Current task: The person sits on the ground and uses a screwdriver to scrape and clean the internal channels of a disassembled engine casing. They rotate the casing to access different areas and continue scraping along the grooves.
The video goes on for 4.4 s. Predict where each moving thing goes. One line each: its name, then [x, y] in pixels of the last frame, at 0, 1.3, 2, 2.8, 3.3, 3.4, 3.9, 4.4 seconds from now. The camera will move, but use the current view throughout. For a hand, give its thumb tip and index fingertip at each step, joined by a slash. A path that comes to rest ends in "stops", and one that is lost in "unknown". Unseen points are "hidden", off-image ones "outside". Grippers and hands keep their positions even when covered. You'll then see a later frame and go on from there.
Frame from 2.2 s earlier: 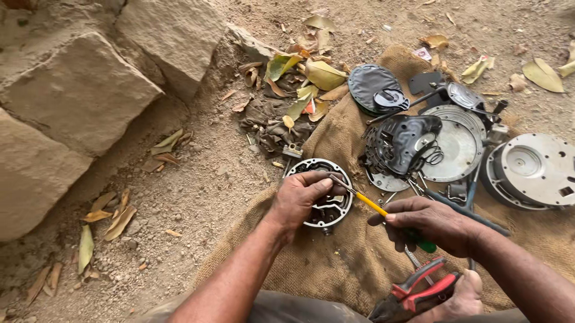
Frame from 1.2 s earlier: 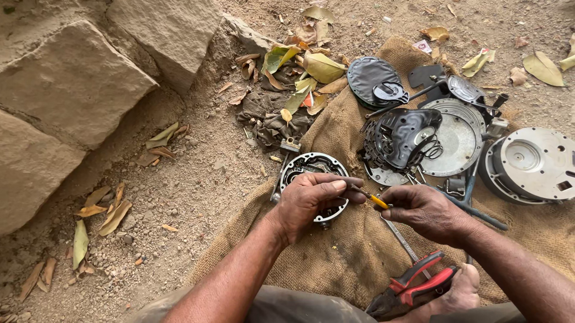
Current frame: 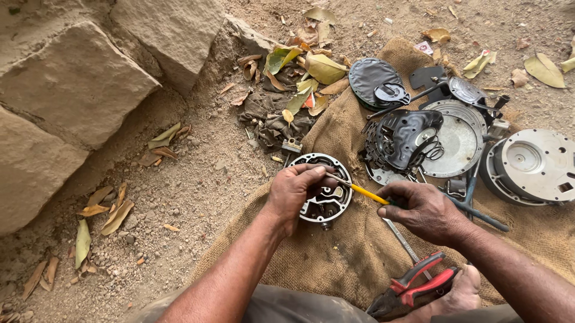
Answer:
left hand: [321, 167]/[329, 168] [312, 161]/[317, 165] [314, 160]/[316, 165] [314, 161]/[314, 169] [314, 162]/[314, 170] [314, 161]/[314, 169] [315, 162]/[315, 170] [316, 164]/[314, 174]
right hand: [378, 212]/[380, 204] [375, 203]/[376, 189] [376, 209]/[380, 194] [374, 210]/[383, 201] [378, 197]/[382, 210] [376, 204]/[381, 203] [374, 204]/[383, 210] [373, 206]/[380, 208]

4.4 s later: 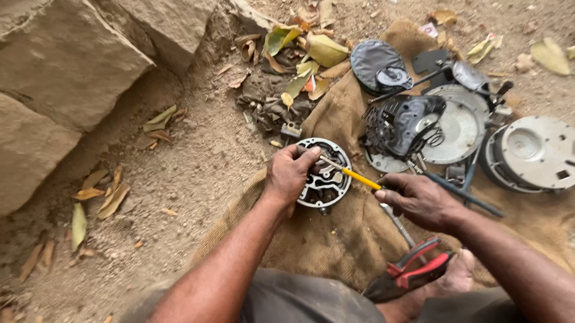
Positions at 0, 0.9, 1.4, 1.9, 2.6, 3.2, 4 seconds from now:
left hand: [317, 152]/[316, 162] [315, 152]/[315, 161] [314, 152]/[315, 161] [317, 154]/[317, 165] [317, 153]/[318, 165] [312, 153]/[312, 165] [304, 149]/[311, 160]
right hand: [374, 196]/[381, 198] [373, 200]/[375, 189] [373, 205]/[378, 194] [372, 207]/[377, 201] [371, 207]/[376, 196] [372, 200]/[381, 195] [373, 199]/[378, 197]

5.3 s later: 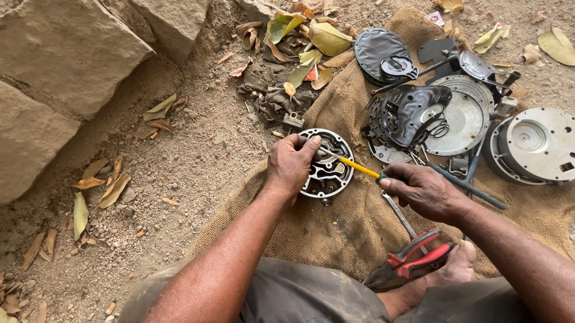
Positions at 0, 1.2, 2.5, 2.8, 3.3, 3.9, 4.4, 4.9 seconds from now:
screwdriver with green handle and yellow shaft: [372, 174] [373, 177] [379, 173] [376, 178] [380, 178] [379, 179] [387, 174] [386, 124]
left hand: [316, 139]/[315, 152] [319, 141]/[319, 153] [333, 146]/[333, 152] [327, 145]/[328, 150] [336, 150]/[333, 152] [330, 148]/[327, 153] [349, 188]/[347, 185] [341, 154]/[350, 161]
right hand: [380, 183]/[384, 185] [373, 193]/[378, 180] [378, 182]/[384, 185] [375, 188]/[381, 185] [379, 187]/[383, 185] [377, 188]/[382, 182] [392, 181]/[392, 170] [385, 172]/[385, 165]

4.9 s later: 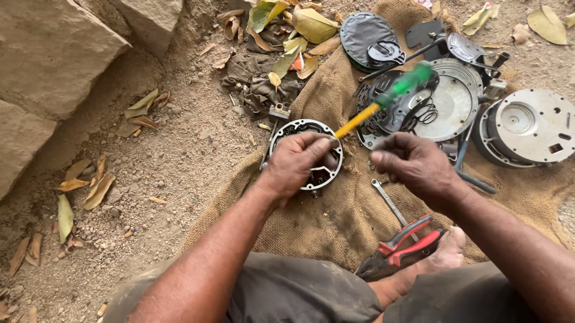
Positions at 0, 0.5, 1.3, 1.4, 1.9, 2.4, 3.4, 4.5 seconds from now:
screwdriver with green handle and yellow shaft: [372, 109] [422, 141] [418, 150] [417, 153] [367, 188] [346, 191] [331, 166] [335, 174]
round engine casing with grooved channels: [307, 153] [310, 154] [323, 175] [323, 175] [311, 180] stops
left hand: [327, 143]/[337, 149] [313, 153]/[277, 113] [297, 201]/[278, 135] [296, 208]/[282, 138] [288, 214]/[280, 138] [287, 218]/[281, 146] stops
right hand: [372, 159]/[373, 152] [386, 152]/[382, 143] [382, 162]/[386, 159] [380, 165]/[385, 162] [340, 194]/[338, 186] [326, 197]/[325, 188] [316, 185]/[324, 181] [317, 189]/[320, 184]

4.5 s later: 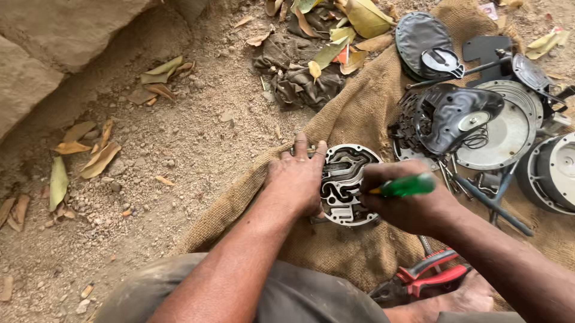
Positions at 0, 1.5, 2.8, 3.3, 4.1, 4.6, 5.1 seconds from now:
screwdriver with green handle and yellow shaft: [385, 189] [394, 174] [389, 176] [382, 221] [385, 242] [390, 190] [397, 207]
right hand: [361, 201]/[364, 196] [365, 191]/[368, 187] [360, 185]/[371, 186] [355, 205]/[361, 206] [363, 219]/[362, 210] [364, 197]/[370, 194] [365, 205]/[372, 201]

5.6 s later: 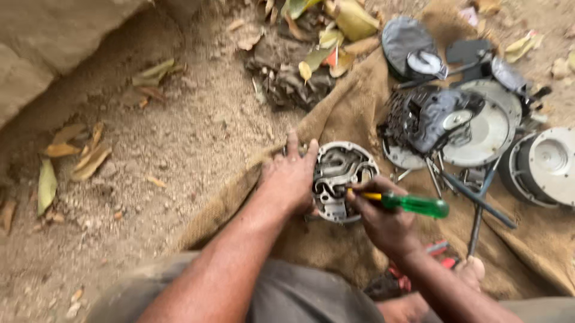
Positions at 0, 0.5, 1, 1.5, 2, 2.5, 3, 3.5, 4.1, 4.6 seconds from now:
screwdriver with green handle and yellow shaft: [386, 199] [384, 174] [392, 176] [383, 179] [383, 198] [369, 190] [378, 178] [398, 177] [388, 186] [408, 193]
left hand: [314, 220]/[313, 140] [313, 218]/[313, 140] [309, 217]/[311, 141] [314, 218]/[311, 139] [311, 209]/[321, 139] [310, 213]/[323, 144] [310, 212]/[320, 141] [310, 206]/[319, 138] [293, 193]/[319, 141] [313, 211]/[323, 139]
right hand: [348, 193]/[352, 191] [357, 186]/[362, 184] [356, 180]/[364, 182] [354, 179]/[360, 181] [352, 199]/[355, 194] [354, 201]/[353, 195] [349, 191]/[354, 190] [354, 187]/[358, 184] [351, 193]/[357, 192] [360, 191]/[365, 189]

